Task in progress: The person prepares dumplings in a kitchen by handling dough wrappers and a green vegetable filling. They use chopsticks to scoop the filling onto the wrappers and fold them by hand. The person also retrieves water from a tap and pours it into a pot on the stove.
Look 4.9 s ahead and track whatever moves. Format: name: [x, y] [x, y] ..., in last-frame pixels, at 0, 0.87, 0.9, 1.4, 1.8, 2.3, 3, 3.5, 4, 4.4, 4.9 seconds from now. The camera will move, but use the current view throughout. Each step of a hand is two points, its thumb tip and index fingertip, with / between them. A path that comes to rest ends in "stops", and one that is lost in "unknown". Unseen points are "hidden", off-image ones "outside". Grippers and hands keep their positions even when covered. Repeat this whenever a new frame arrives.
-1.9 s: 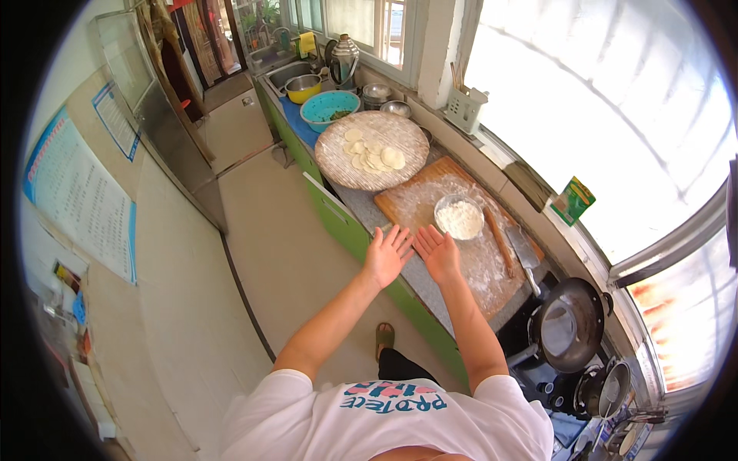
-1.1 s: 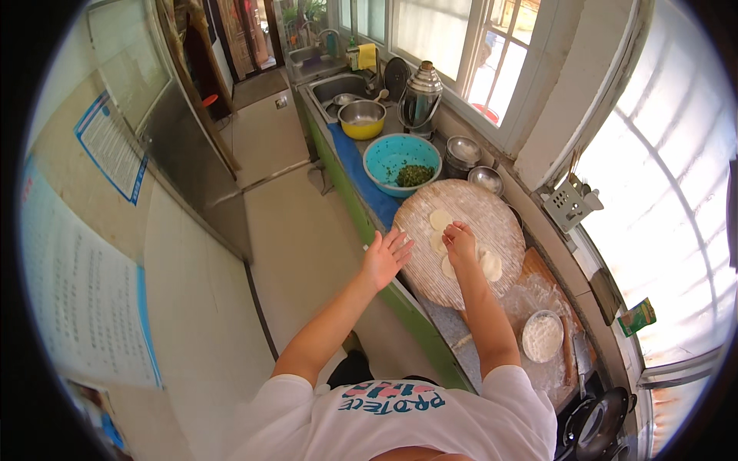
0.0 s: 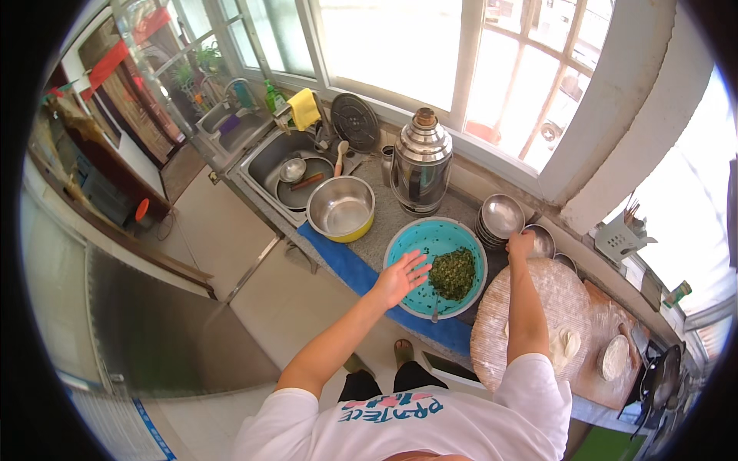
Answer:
small steel bowl: [503, 216] [353, 210] [343, 209] [282, 176] [289, 175] [291, 149] [291, 147] [294, 154] [292, 154] stops
left hand: [406, 253]/[419, 252] [313, 217]/[329, 216] [308, 215]/[323, 213] [255, 182]/[266, 181] [275, 151]/[284, 150] [314, 148]/[321, 144] [310, 153]/[315, 153] [302, 152]/[309, 161] [297, 156]/[304, 163] stops
right hand: [515, 231]/[522, 231] [392, 228]/[396, 221] [380, 225]/[385, 218] [301, 197]/[300, 200] [310, 190]/[314, 190] [313, 174]/[320, 168] [309, 175]/[318, 173] [310, 178]/[319, 175] [310, 179]/[319, 177] [306, 173]/[319, 172] [302, 169]/[313, 170]

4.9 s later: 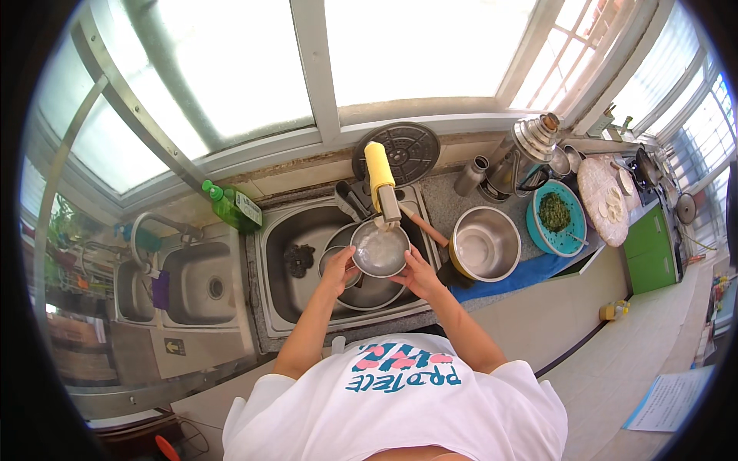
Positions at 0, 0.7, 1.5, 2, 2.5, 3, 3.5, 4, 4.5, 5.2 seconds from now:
small steel bowl: [381, 249] [381, 248] [382, 248] [382, 248] [383, 248] [382, 249] [382, 248] [389, 253] [437, 254] [581, 267]
left hand: [352, 248]/[358, 249] [353, 248]/[359, 249] [355, 248]/[360, 249] [339, 223]/[360, 230] [338, 218]/[358, 222] [335, 216]/[354, 219] [332, 213]/[348, 214] [332, 215]/[344, 214] [397, 246]/[407, 249] [566, 251]/[565, 255]
right hand: [406, 252]/[402, 242] [402, 255]/[400, 242] [401, 258]/[401, 243] [402, 258]/[402, 242] [401, 260]/[405, 241] [401, 260]/[403, 244] [401, 261]/[404, 243] [406, 266]/[410, 249] [461, 270]/[460, 252] [596, 282]/[591, 269]

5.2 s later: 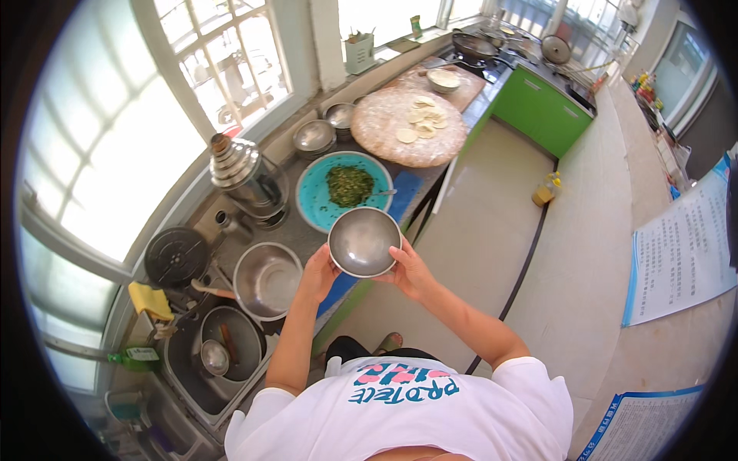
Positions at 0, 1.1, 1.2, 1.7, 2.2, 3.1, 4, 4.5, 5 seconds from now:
small steel bowl: [364, 242] [526, 128] [529, 121] [534, 87] [525, 56] [504, 34] [496, 34] [496, 31] [498, 23]
left hand: [325, 243]/[340, 241] [503, 119]/[509, 126] [507, 112]/[513, 119] [517, 81]/[521, 86] [511, 52]/[514, 56] [497, 36]/[496, 37] stops
right hand: [390, 248]/[389, 229] [542, 133]/[536, 133] [545, 125]/[539, 124] [547, 88]/[542, 89] [536, 57]/[531, 59] [512, 35]/[508, 36] [503, 33]/[499, 34] [501, 30]/[498, 29] [503, 31]/[499, 21]

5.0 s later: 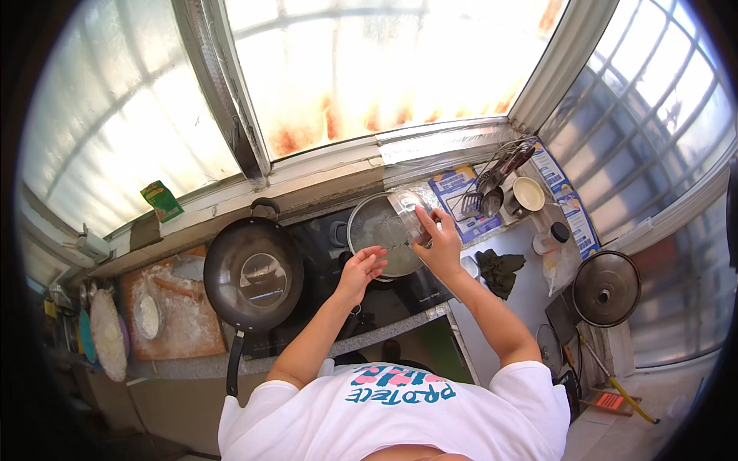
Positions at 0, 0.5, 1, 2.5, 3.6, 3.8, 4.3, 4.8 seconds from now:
small steel bowl: [415, 212] [416, 222] [350, 271] [136, 402] [83, 355] [77, 337] [76, 296] [80, 294]
left hand: [373, 255]/[380, 249] [378, 261]/[385, 254] [332, 298]/[336, 289] [152, 415]/[151, 408] [92, 373]/[92, 365] [87, 356]/[87, 349] [84, 323]/[85, 316] [87, 311]/[89, 304]
right hand: [422, 241]/[419, 209] [431, 230]/[440, 213] [377, 269]/[374, 251] [147, 390]/[146, 383] [94, 352]/[98, 344] [89, 335]/[92, 327] [89, 297]/[92, 291] [93, 294]/[95, 291]

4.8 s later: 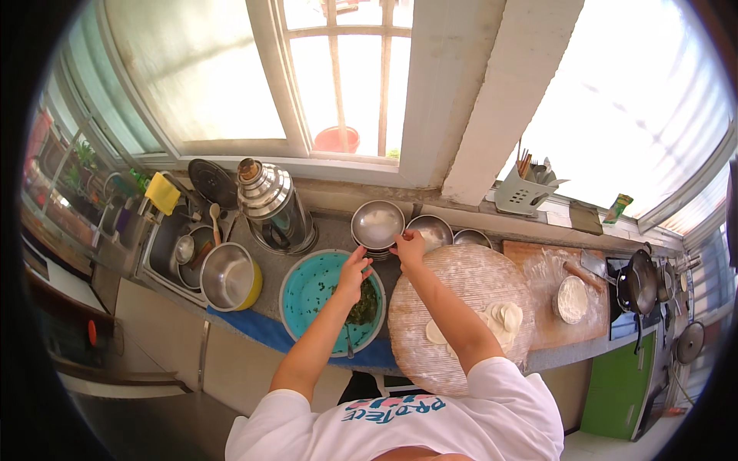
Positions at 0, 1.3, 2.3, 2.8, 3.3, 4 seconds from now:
round dough wrapper: [435, 332] [435, 332] [433, 333] [412, 336] [344, 321] [299, 306]
left hand: [366, 257]/[363, 245] [406, 315]/[403, 333] [398, 327]/[406, 336] [391, 321]/[415, 319] [337, 303]/[356, 303] [297, 291]/[313, 292]
right hand: [395, 235]/[401, 232] [448, 322]/[451, 321] [443, 322]/[445, 320] [425, 329]/[428, 320] [379, 352]/[370, 342] [365, 335]/[361, 340]

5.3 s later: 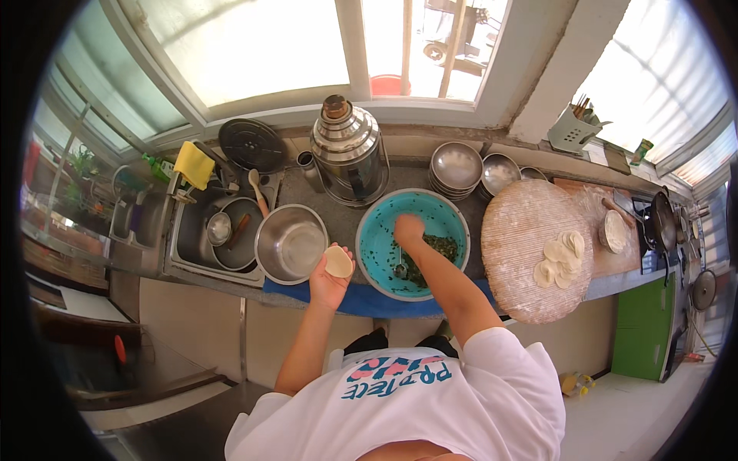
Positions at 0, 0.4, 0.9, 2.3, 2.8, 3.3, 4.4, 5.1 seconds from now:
round dough wrapper: [338, 263] [346, 264] [364, 258] [381, 267] [387, 265] stops
metal spoon: [401, 262] [404, 262] [398, 251] [418, 287] [422, 284] [421, 289] [434, 279] [438, 283]
left hand: [323, 254]/[335, 244] [332, 255]/[346, 246] [351, 248]/[366, 243] [364, 260]/[381, 252] [370, 257]/[388, 250] stops
right hand: [401, 228]/[404, 226] [404, 229]/[408, 229] [394, 253]/[397, 250] [434, 294]/[429, 291] [438, 293]/[432, 290] [434, 296]/[432, 295] [447, 279]/[444, 278] [454, 277]/[450, 279]

